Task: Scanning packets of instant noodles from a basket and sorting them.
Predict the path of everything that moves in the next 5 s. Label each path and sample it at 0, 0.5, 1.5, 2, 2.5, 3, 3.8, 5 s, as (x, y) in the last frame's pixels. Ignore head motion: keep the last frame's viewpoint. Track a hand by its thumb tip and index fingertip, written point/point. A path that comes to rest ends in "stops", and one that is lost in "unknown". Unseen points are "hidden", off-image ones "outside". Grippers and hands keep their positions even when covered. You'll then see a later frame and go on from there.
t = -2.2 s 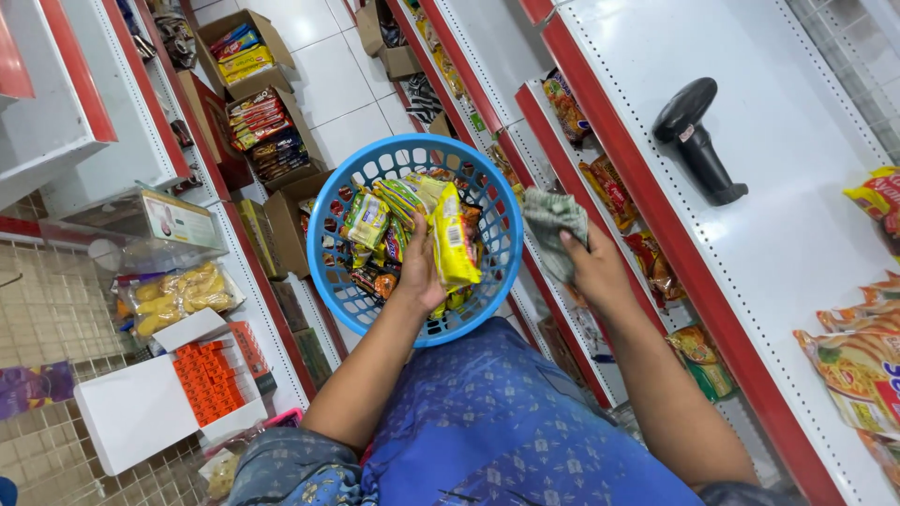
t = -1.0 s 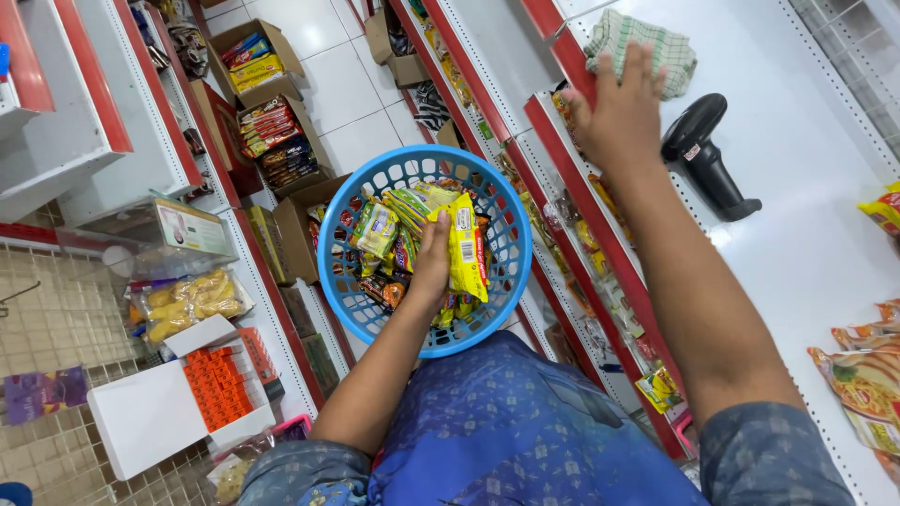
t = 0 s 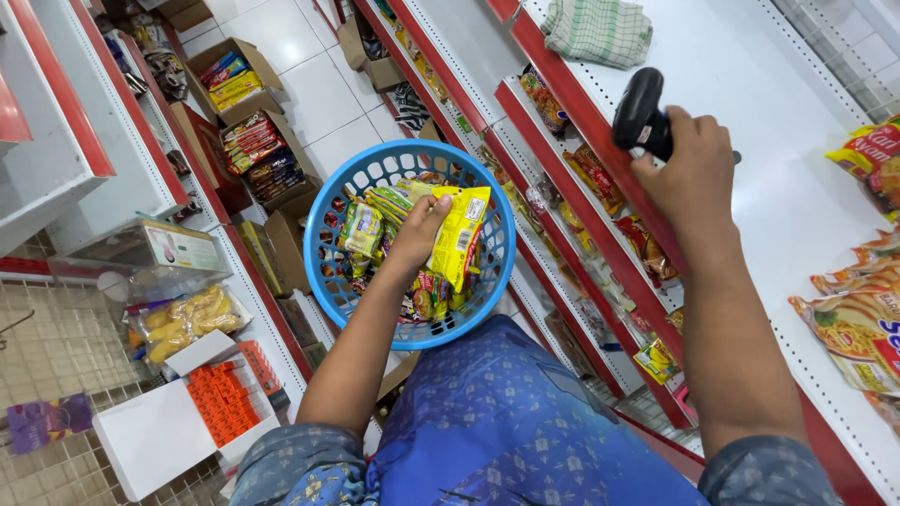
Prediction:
green checked cloth: (596, 28) (596, 28) (596, 28) (596, 28) (596, 28) (596, 28) (596, 28) (450, 207)
black barcode scanner: (652, 124) (525, 253) (678, 119) stops
yellow Indomie noodle packet: (460, 235) (452, 227) (632, 218) (839, 173) outside (879, 183) stops
yellow Indomie noodle packet: hidden hidden hidden hidden hidden hidden (441, 295) (459, 258)
left hand: (446, 197)/(453, 209) (439, 194)/(443, 201) (656, 192)/(668, 180) (875, 168)/(874, 134) outside (888, 189)/(883, 157) (439, 266)/(438, 258) (444, 242)/(467, 234)
right hand: (644, 158)/(672, 109) (546, 286)/(539, 267) (691, 259)/(722, 219) (794, 252)/(822, 267) (792, 259)/(811, 269) (784, 256)/(800, 266) (489, 287)/(495, 283) (478, 231)/(463, 194)

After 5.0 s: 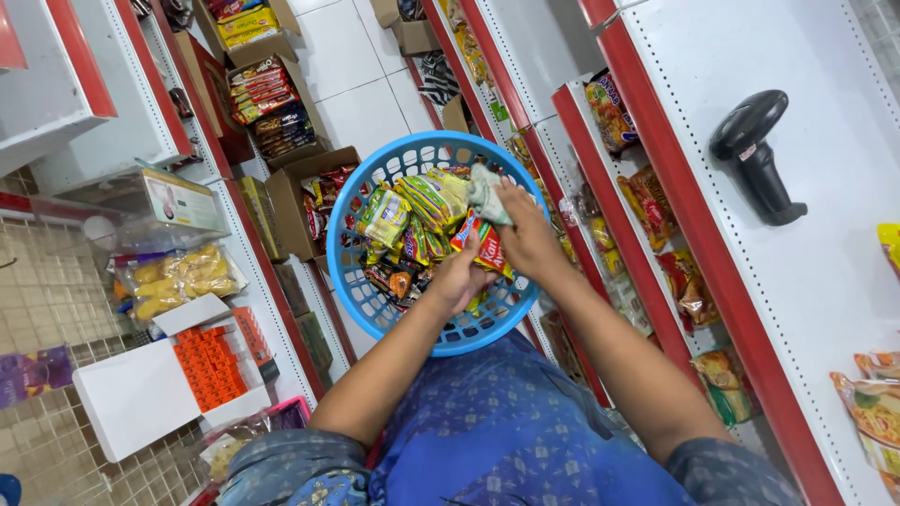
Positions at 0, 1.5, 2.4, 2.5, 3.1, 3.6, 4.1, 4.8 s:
green checked cloth: (488, 194) (547, 170) (715, 25) stops
black barcode scanner: (754, 155) (754, 155) (764, 125) (760, 118) (620, 246) (733, 106) (771, 117) (771, 117)
yellow Indomie noodle packet: (484, 246) (451, 223) (531, 217) (536, 214) (538, 205) (534, 205) (702, 205) outside
left hand: (472, 229)/(495, 222) (421, 219)/(452, 206) (542, 240)/(522, 173) (555, 244)/(540, 172) (560, 244)/(566, 171) (534, 224)/(539, 199) (696, 255)/(753, 210) outside
right hand: (511, 222)/(502, 181) (584, 189)/(569, 161) (748, 178)/(825, 116) (755, 174)/(806, 112) (658, 280)/(630, 234) (719, 156)/(759, 108) (731, 282)/(760, 227) (805, 299)/(893, 297)

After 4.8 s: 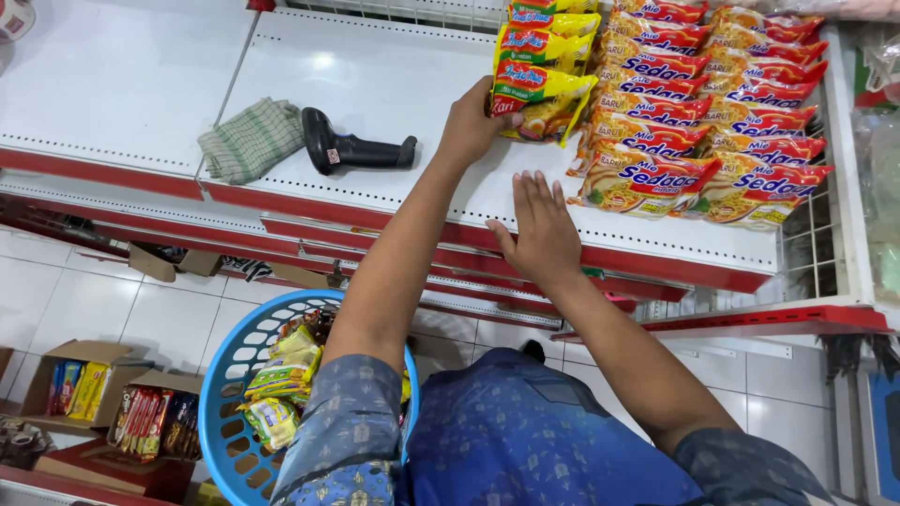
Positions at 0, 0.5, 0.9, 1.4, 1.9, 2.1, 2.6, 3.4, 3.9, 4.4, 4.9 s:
green checked cloth: (252, 139) (252, 139) (252, 139) (252, 139) (252, 139) (252, 139) (240, 181) (316, 371) (279, 362) (228, 237) (254, 140)
yellow Indomie noodle packet: (541, 103) (539, 99) (540, 121) stops
yellow Indomie noodle packet: hidden hidden hidden hidden (365, 383) (368, 381) (326, 387) (309, 361) (330, 378) (311, 381) (298, 383)
left hand: (522, 120)/(507, 88) (520, 112)/(503, 79) (493, 139)/(469, 110) (402, 320)/(399, 311) (361, 388)/(358, 372) (367, 400)/(367, 391) (317, 404)/(318, 387) (284, 386)/(295, 363) (289, 384)/(315, 342) (264, 392)/(295, 356) (246, 396)/(252, 372)
right hand: (491, 222)/(521, 177) (489, 230)/(508, 191) (485, 230)/(501, 193) (407, 313)/(401, 307) (357, 378)/(346, 379) (286, 280)/(267, 267) (302, 176)/(267, 160) (341, 372)/(314, 365) (318, 362)/(284, 335) (277, 220)/(242, 219) (320, 182)/(317, 120)

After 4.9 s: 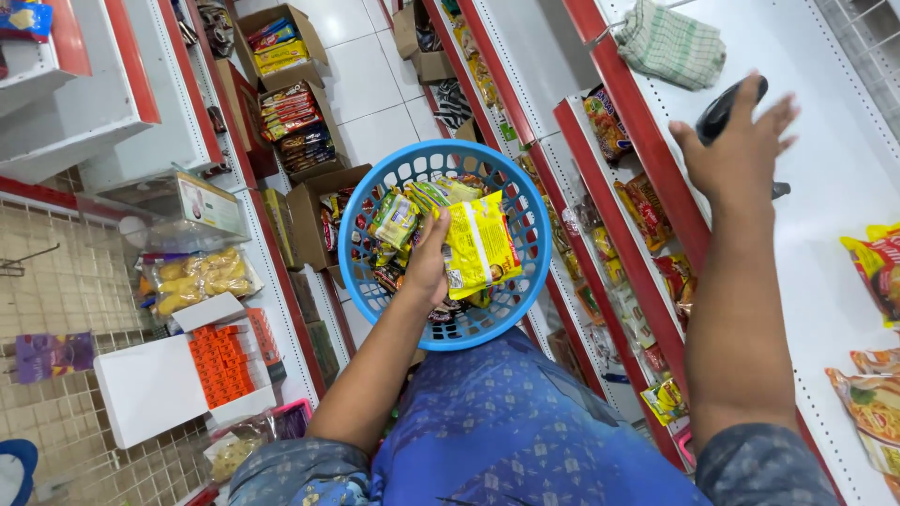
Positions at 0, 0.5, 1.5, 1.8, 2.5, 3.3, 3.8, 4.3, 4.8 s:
black barcode scanner: (734, 119) (704, 130) (627, 157) (704, 93) (755, 130) stops
yellow Indomie noodle packet: (478, 245) (483, 223) (482, 189) (503, 197) (715, 249) (886, 252) (883, 251) (898, 292) (898, 292)
left hand: (446, 215)/(455, 202) (450, 200)/(455, 196) (448, 196)/(454, 182) (479, 204)/(478, 184) (740, 270)/(758, 207) outside outside (645, 297)/(651, 286) (477, 284)/(485, 267)
right hand: (674, 122)/(742, 69) (698, 172)/(725, 134) (602, 194)/(640, 154) (683, 131)/(732, 92) (785, 282)/(789, 261) (763, 327)/(829, 312) (757, 326)/(822, 311) (683, 320)/(704, 306) (502, 286)/(500, 277)

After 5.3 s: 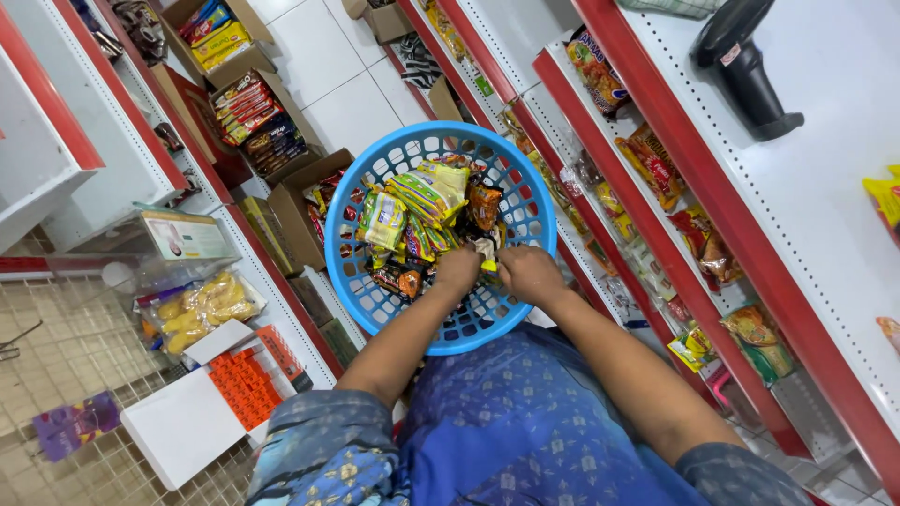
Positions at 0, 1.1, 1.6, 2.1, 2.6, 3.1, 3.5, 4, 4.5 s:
green checked cloth: (672, 6) (672, 6) (539, 71) (505, 315) (637, 242) (573, 317) (675, 11) outside outside
black barcode scanner: (741, 65) (741, 65) (741, 65) (741, 65) (741, 65) (741, 65) (741, 65) (741, 65) (671, 181)
yellow Indomie noodle packet: (487, 259) (421, 227) (442, 249) (473, 266) (604, 290) (516, 270) (525, 273) (506, 241) (522, 242)
left hand: (473, 264)/(478, 262) (403, 229)/(397, 206) (408, 242)/(430, 228) (440, 258)/(472, 251) (586, 267)/(616, 266) (482, 267)/(531, 253) (499, 258)/(524, 242) (478, 239)/(482, 220) (514, 219)/(555, 215)
right hand: (503, 269)/(501, 262) (589, 45)/outside (567, 100)/(563, 70) (533, 317)/(499, 303) (632, 278)/(620, 249) (595, 329)/(568, 300) (660, 54)/(648, 14) (698, 64)/outside (657, 218)/(657, 189)

